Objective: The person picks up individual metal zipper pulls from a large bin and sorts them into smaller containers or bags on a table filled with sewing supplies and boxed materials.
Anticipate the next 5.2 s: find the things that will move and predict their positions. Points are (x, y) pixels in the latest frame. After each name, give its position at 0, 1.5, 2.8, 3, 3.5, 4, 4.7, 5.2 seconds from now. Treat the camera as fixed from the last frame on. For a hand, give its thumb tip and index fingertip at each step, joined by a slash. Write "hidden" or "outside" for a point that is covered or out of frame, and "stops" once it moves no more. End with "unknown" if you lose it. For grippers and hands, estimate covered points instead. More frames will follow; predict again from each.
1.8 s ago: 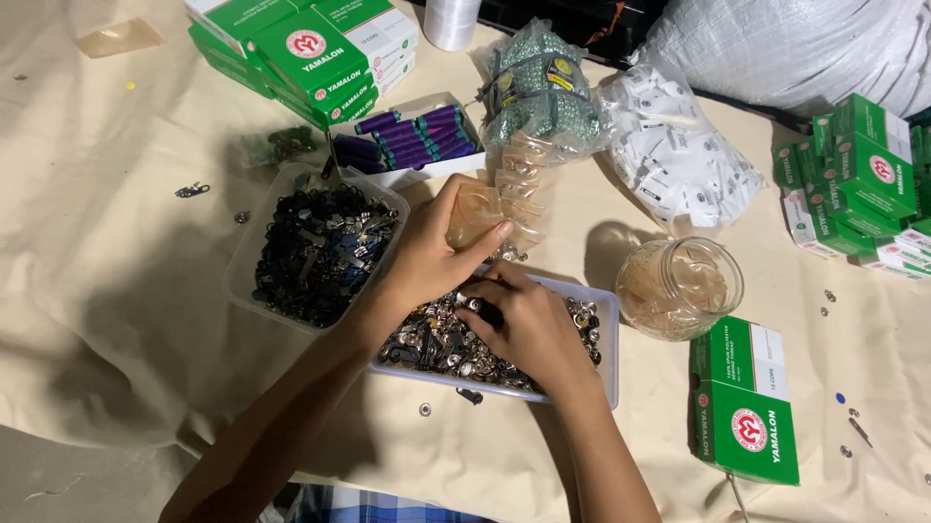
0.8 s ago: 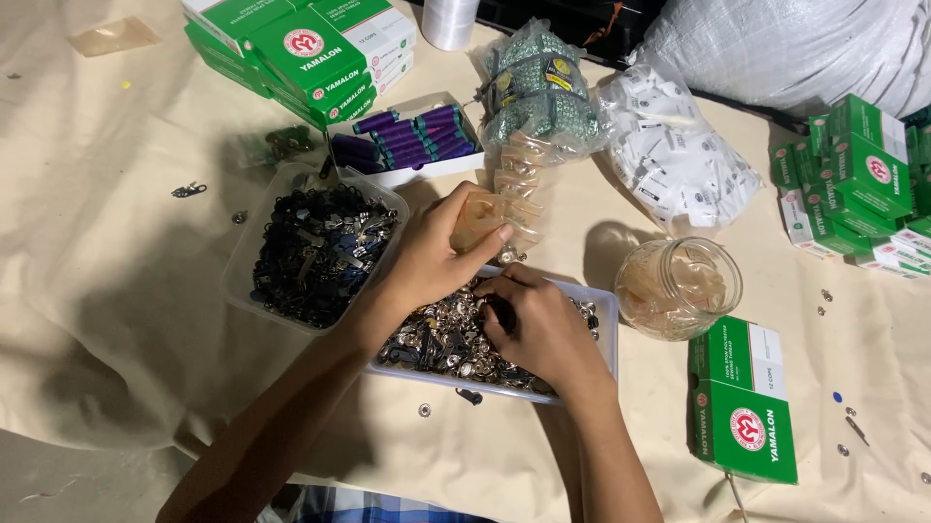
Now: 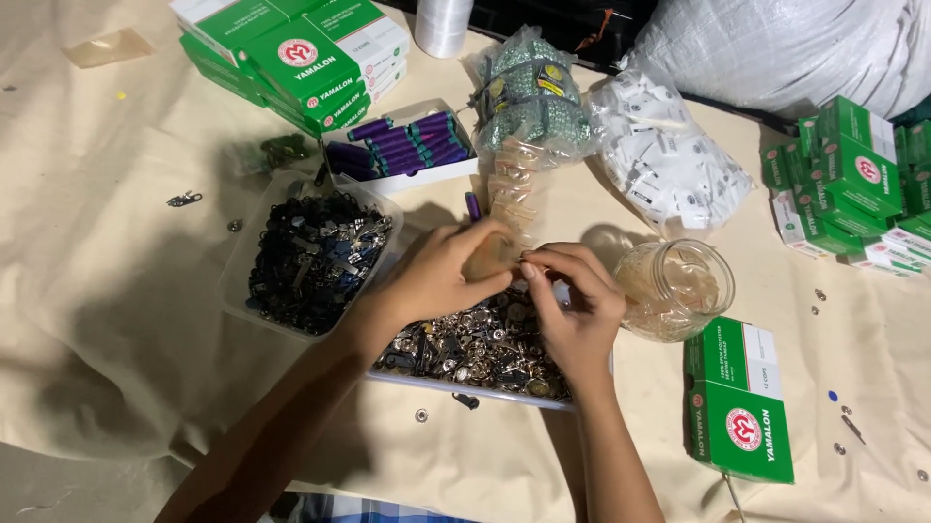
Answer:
small translucent tan plastic bag: (492, 256) (501, 256) (501, 268) (502, 282) (496, 251) (501, 272) (524, 283) (548, 268)
left hand: (508, 276)/(512, 244) (521, 280)/(513, 249) (516, 293)/(522, 257) (518, 306)/(525, 270) (516, 278)/(525, 244) (515, 289)/(525, 268) (527, 285)/(529, 294) (560, 281)/(560, 258)
right hand: (521, 263)/(524, 253) (579, 419)/(623, 457) (547, 285)/(558, 271) (535, 286)/(543, 277) (511, 343)/(511, 311) (522, 336)/(507, 318) (515, 325)/(525, 319) (582, 301)/(569, 300)

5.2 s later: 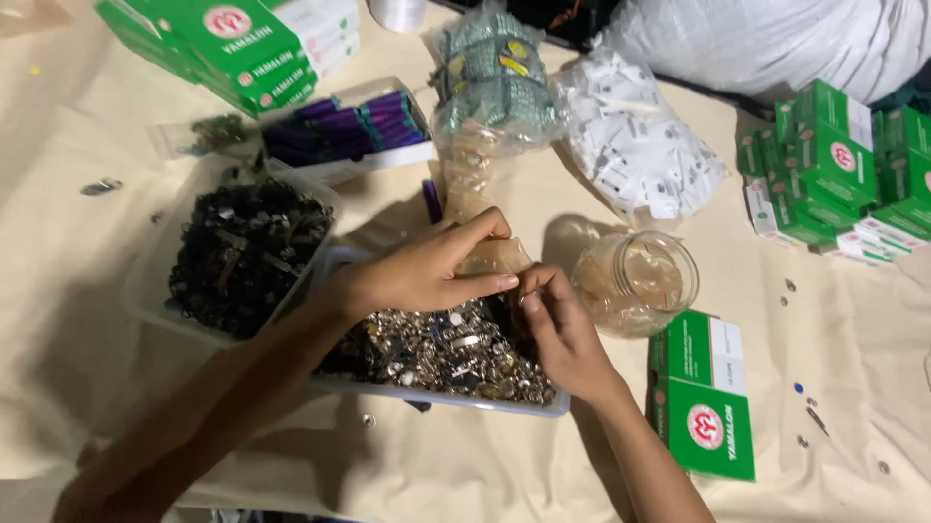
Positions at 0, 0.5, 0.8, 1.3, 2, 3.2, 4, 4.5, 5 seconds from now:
small translucent tan plastic bag: (496, 259) (481, 279) (479, 277) (469, 265) (468, 256) stops
left hand: (507, 273)/(509, 247) (493, 317)/(509, 267) (492, 304)/(508, 264) (489, 291)/(491, 257) (487, 280)/(491, 252) (484, 275)/(489, 245) stops
right hand: (536, 293)/(523, 291) (523, 293)/(523, 284) (520, 291)/(514, 278) (458, 381)/(460, 310) (441, 347)/(447, 313) (440, 383)/(424, 369) (447, 356)/(431, 340) (428, 380)/(425, 360) (444, 354)/(436, 356)

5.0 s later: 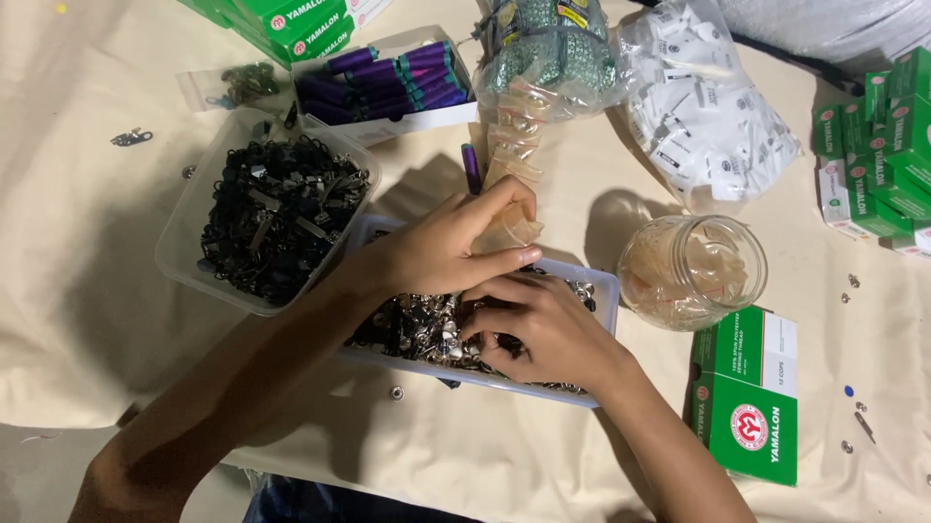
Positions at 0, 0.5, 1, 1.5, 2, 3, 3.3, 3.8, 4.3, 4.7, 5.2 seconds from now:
small translucent tan plastic bag: (511, 228) (508, 228) (508, 227) (506, 222) (505, 220) (505, 223) (505, 223) (506, 222) (505, 224) (506, 222) (492, 217)
left hand: (530, 251)/(541, 219) (528, 251)/(538, 216) (531, 250)/(541, 217) (529, 241)/(538, 217) (527, 237)/(538, 213) (528, 238)/(541, 211) (529, 241)/(543, 214) (530, 241)/(544, 215) (529, 243)/(542, 213) (528, 244)/(541, 215) (507, 225)/(532, 213)
right hand: (479, 337)/(470, 338) (482, 357)/(480, 348) (480, 356)/(483, 345) (479, 357)/(471, 342) (478, 349)/(474, 341) (467, 349)/(467, 346) (473, 348)/(476, 344) (462, 339)/(465, 335) (472, 334)/(474, 333) (476, 332)/(479, 332) (495, 312)/(488, 299)

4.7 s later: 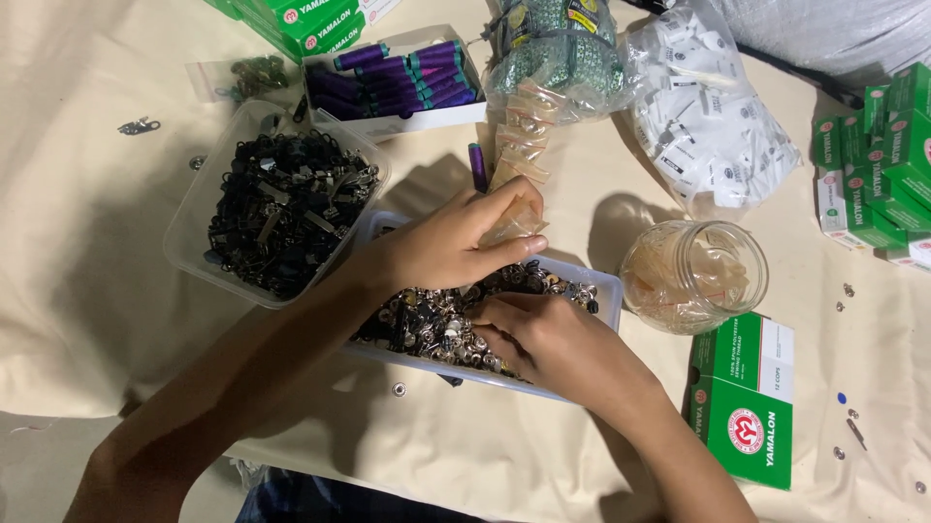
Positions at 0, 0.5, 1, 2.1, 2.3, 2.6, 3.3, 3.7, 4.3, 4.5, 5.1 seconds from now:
small translucent tan plastic bag: (516, 222) (501, 217) (502, 215) (506, 216) (506, 217) (508, 217) (507, 213) (504, 220) (510, 239) (512, 260) (516, 273)
small metal snap fastener: hidden hidden hidden hidden hidden hidden hidden hidden (566, 261) (555, 264) (548, 281)
left hand: (538, 244)/(551, 216) (517, 225)/(541, 214) (523, 214)/(507, 241) (526, 210)/(521, 233) (528, 211)/(519, 233) (528, 212)/(519, 235) (527, 213)/(518, 235) (530, 223)/(535, 228) (537, 271)/(547, 225) (536, 300)/(561, 237) (536, 313)/(559, 234)
right hand: (483, 330)/(485, 331) (503, 311)/(496, 298) (495, 316)/(497, 301) (475, 333)/(456, 324) (462, 334)/(457, 333) (486, 338)/(482, 334) (464, 360)/(456, 348) (461, 359)/(459, 356) (573, 263)/(570, 256) (562, 272)/(566, 263) (559, 283)/(541, 264)

